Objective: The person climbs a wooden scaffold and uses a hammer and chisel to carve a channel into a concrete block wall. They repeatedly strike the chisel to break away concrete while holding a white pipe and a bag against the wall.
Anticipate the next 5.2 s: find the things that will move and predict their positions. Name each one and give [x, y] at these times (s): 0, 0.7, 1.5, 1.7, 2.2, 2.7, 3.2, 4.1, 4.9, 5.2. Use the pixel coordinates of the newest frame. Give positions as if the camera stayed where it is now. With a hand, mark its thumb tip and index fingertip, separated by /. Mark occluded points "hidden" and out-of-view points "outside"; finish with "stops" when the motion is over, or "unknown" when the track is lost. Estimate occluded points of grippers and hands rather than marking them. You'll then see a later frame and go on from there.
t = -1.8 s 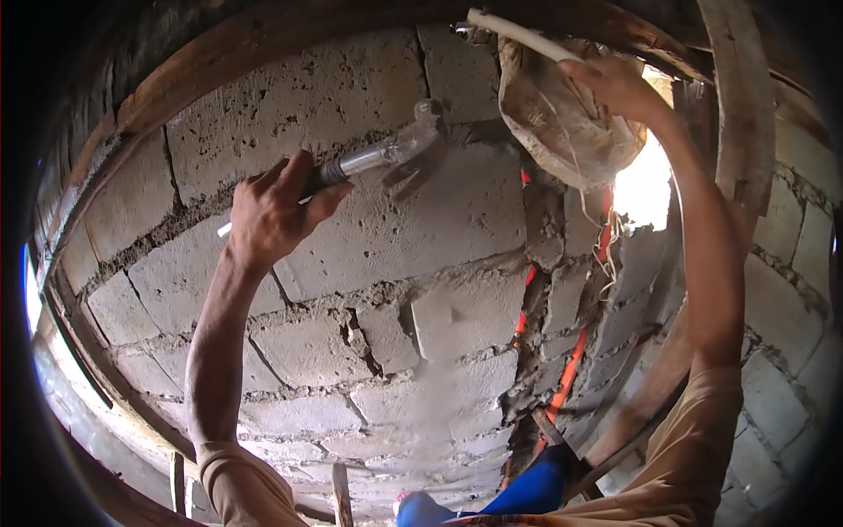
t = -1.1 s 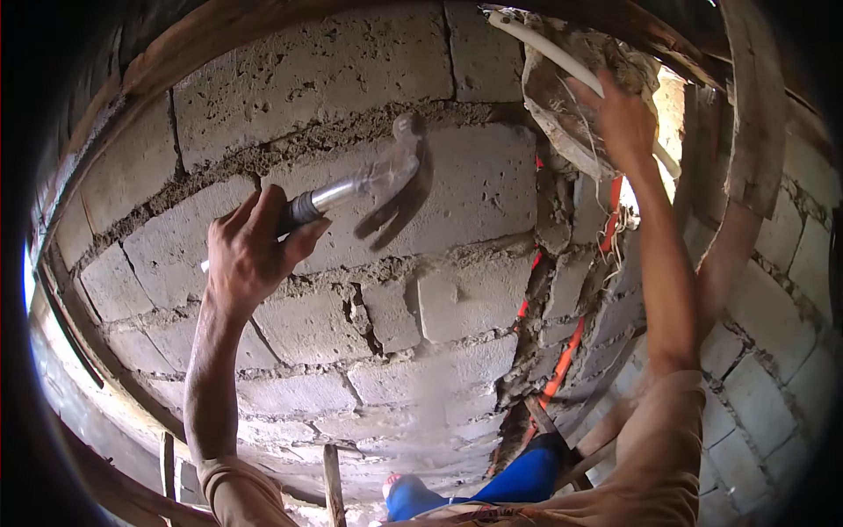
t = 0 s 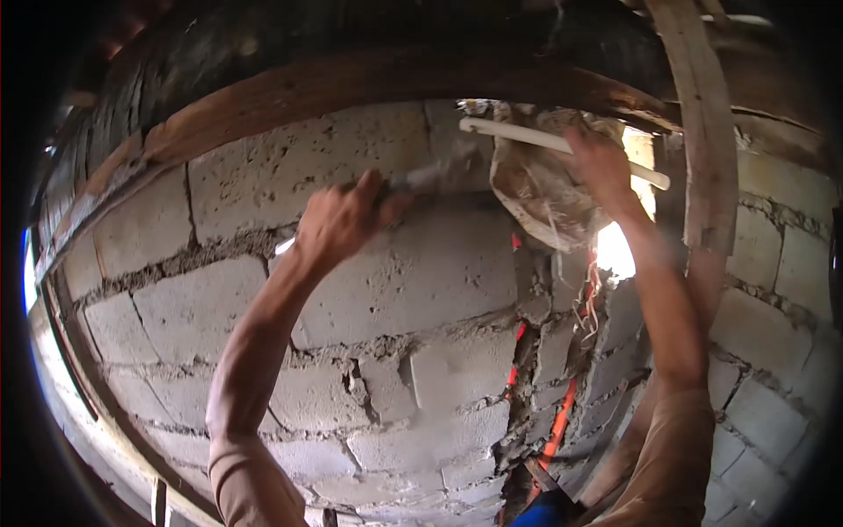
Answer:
claw hammer with metal shaft and black grip: [415, 179] [408, 140] [361, 245] [336, 375] [281, 474] [274, 497] [276, 509] [278, 514] [304, 513] [301, 514]
short white pipe: [566, 146] [565, 147] [515, 219] [393, 370] [338, 474] [317, 500] [315, 516] outside outside outside
left hand: [407, 201]/[374, 197] [420, 170]/[394, 173] [395, 293]/[381, 281] [414, 360]/[391, 331] [325, 454]/[316, 454] [305, 483]/[301, 484] [306, 499]/[301, 500] [305, 514]/[307, 514] [329, 526]/[333, 525] outside/[325, 525]
right hand: [560, 148]/[576, 137] [562, 153]/[574, 141] [527, 235]/[540, 235] [423, 411]/[426, 382] [488, 127]/[491, 126] [482, 105]/[496, 105] [475, 120]/[491, 116] [482, 120]/[483, 109] [487, 116]/[487, 108] [491, 116]/[488, 107]

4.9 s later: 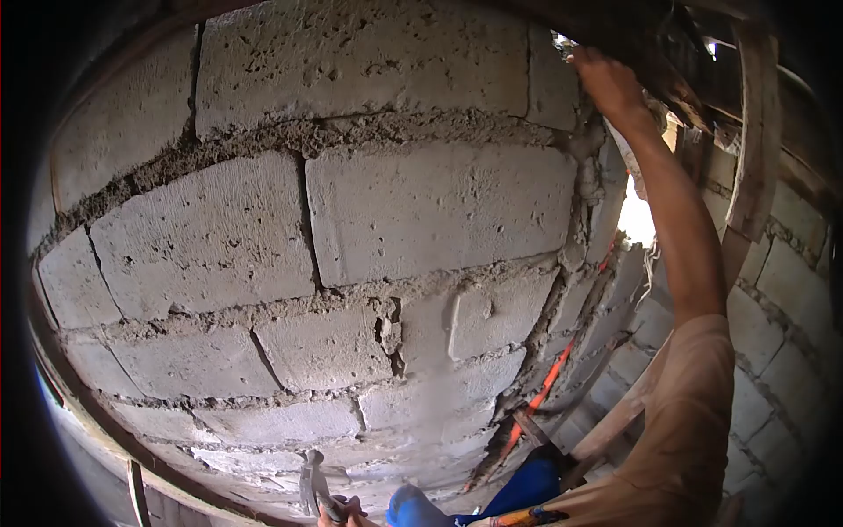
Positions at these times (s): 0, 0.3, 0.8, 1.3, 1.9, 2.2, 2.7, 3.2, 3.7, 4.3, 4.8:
claw hammer with metal shaft and black grip: [321, 494] [320, 497] [315, 498] [320, 494] [337, 484] [335, 482] [336, 479] [345, 481] [318, 489] [308, 499] [356, 408]
short white pipe: [358, 518] [358, 522] [353, 522] [364, 522] [377, 516] [374, 514] [379, 516] [383, 518] [365, 523] [357, 525] [423, 434]
left hand: [355, 506]/[355, 502] [356, 510]/[349, 505] [351, 508]/[349, 508] [354, 501]/[351, 502] [370, 494]/[362, 494] [369, 493]/[363, 495] [370, 492]/[363, 496] [374, 492]/[360, 489] [351, 501]/[349, 498] [338, 506]/[337, 503] [416, 415]/[400, 408]
right hand: [583, 62]/[584, 55] [586, 64]/[586, 55] [579, 64]/[592, 62] [574, 58]/[592, 62] [588, 63]/[594, 64] [583, 62]/[588, 55] [575, 58]/[584, 62] [568, 50]/[574, 47] [567, 48]/[587, 65] [585, 63]/[590, 65] [428, 465]/[426, 438]

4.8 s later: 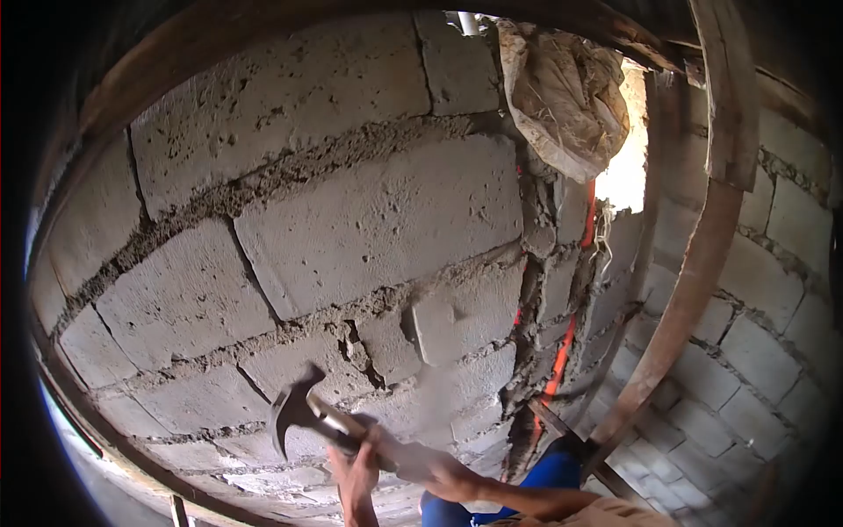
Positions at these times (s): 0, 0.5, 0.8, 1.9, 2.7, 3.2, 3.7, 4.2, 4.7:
claw hammer with metal shaft and black grip: [320, 426] [252, 103] [322, 232] outside [459, 32] [456, 27] [422, 26] [429, 40] outside
short white pipe: [389, 445] [545, 176] [564, 114] [562, 110] [568, 101] [562, 100] [552, 107] [561, 110] [557, 117]
left hand: [374, 429]/[364, 422] [352, 211]/[313, 194] [354, 311]/[356, 313] [461, 81]/[419, 93] [440, 73]/[405, 99] [468, 84]/[436, 92] [454, 81]/[407, 97] [433, 97]/[397, 121] [498, 36]/[440, 41]
right hand: [399, 474]/[397, 448] [563, 222]/[561, 219] [577, 141]/[583, 145] [569, 134]/[586, 134] [579, 121]/[585, 109] [577, 121]/[584, 110] [568, 127]/[574, 118] [565, 134]/[575, 132] [562, 148]/[571, 135]

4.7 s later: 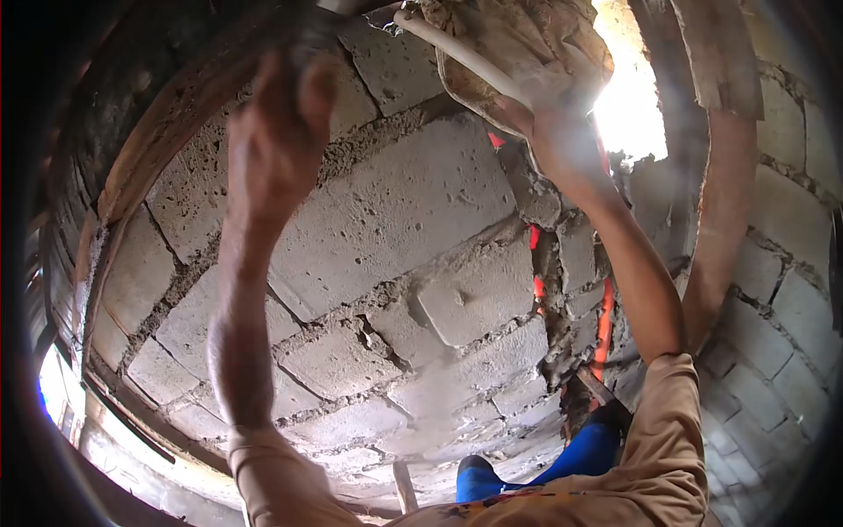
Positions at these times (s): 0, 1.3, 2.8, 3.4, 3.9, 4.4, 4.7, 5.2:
claw hammer with metal shaft and black grip: [316, 24] [272, 49] [258, 54] [299, 61] [284, 90] [317, 64] [309, 62] [252, 74]
short white pipe: [501, 82] [498, 78] [476, 85] [474, 88] [477, 88] [481, 80] [481, 80] [495, 85]
left hand: [322, 64]/[306, 79] [272, 93]/[264, 123] [258, 98]/[257, 134] [307, 106]/[290, 133] [290, 143]/[292, 136] [314, 125]/[294, 144] [305, 115]/[294, 127] [255, 134]/[266, 164]
right hand: [514, 113]/[525, 96] [515, 106]/[526, 90] [486, 114]/[505, 111] [489, 99]/[510, 85] [493, 108]/[511, 97] [502, 105]/[520, 89] [496, 103]/[518, 73] [499, 111]/[520, 89]

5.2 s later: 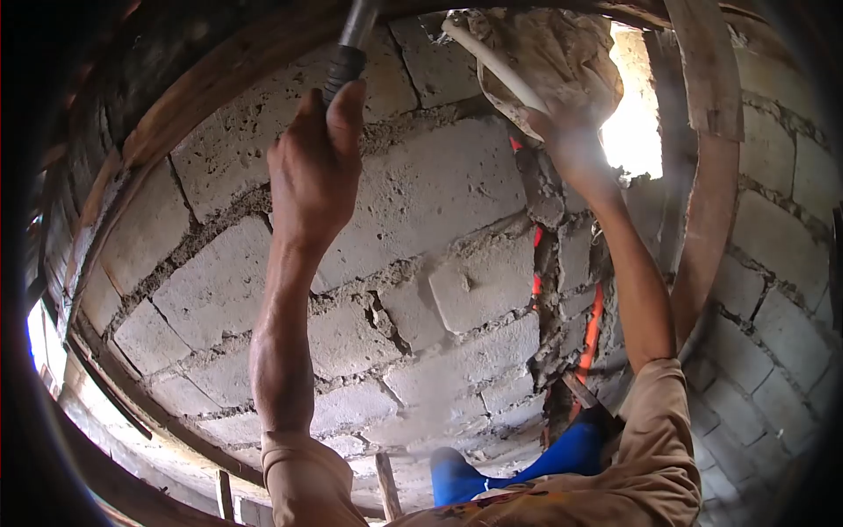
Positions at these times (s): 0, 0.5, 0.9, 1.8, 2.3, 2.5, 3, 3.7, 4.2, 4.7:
claw hammer with metal shaft and black grip: [353, 40] [357, 15] [365, 29] [324, 100] [406, 35] [382, 15] [357, 25] [351, 17] [402, 45] [371, 8]
left hand: [353, 88]/[339, 121] [357, 59]/[341, 80] [373, 66]/[355, 78] [324, 145]/[322, 175] [409, 60]/[380, 72] [386, 48]/[366, 70] [347, 67]/[329, 101] [378, 36]/[369, 44] [395, 63]/[374, 92] [368, 52]/[348, 87]
right hand: [528, 116]/[545, 101] [537, 108]/[549, 89] [526, 109]/[540, 95] [524, 103]/[542, 98] [523, 98]/[540, 89] [529, 95]/[544, 85] [536, 118]/[551, 105] [538, 112]/[554, 96] [537, 109]/[551, 97] [536, 126]/[548, 116]

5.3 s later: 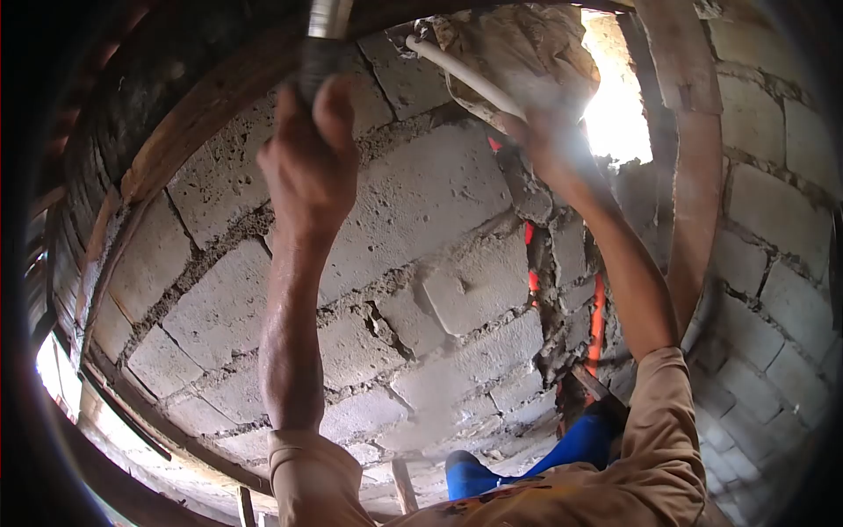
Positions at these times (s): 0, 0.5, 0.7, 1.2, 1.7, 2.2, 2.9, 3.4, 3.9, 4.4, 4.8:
claw hammer with metal shaft and black grip: [325, 33] [337, 64] [339, 52] [327, 50] [390, 56] [431, 40] [403, 22] [386, 72] [308, 79] [311, 106] [305, 105]
left hand: [332, 80]/[321, 99] [351, 102]/[341, 115] [339, 94]/[325, 123] [328, 98]/[318, 132] [368, 93]/[342, 102] [410, 88]/[372, 98] [386, 75]/[355, 74] [368, 102]/[344, 104] [307, 127]/[292, 153] [330, 143]/[327, 127] [320, 143]/[321, 142]
right hand: [512, 103]/[520, 84] [503, 116]/[515, 93] [495, 117]/[507, 95] [520, 124]/[532, 110] [525, 133]/[535, 109] [519, 130]/[534, 105] [506, 131]/[518, 123] [495, 132]/[508, 124] [502, 134]/[517, 112] [504, 138]/[518, 126] [512, 132]/[519, 113]

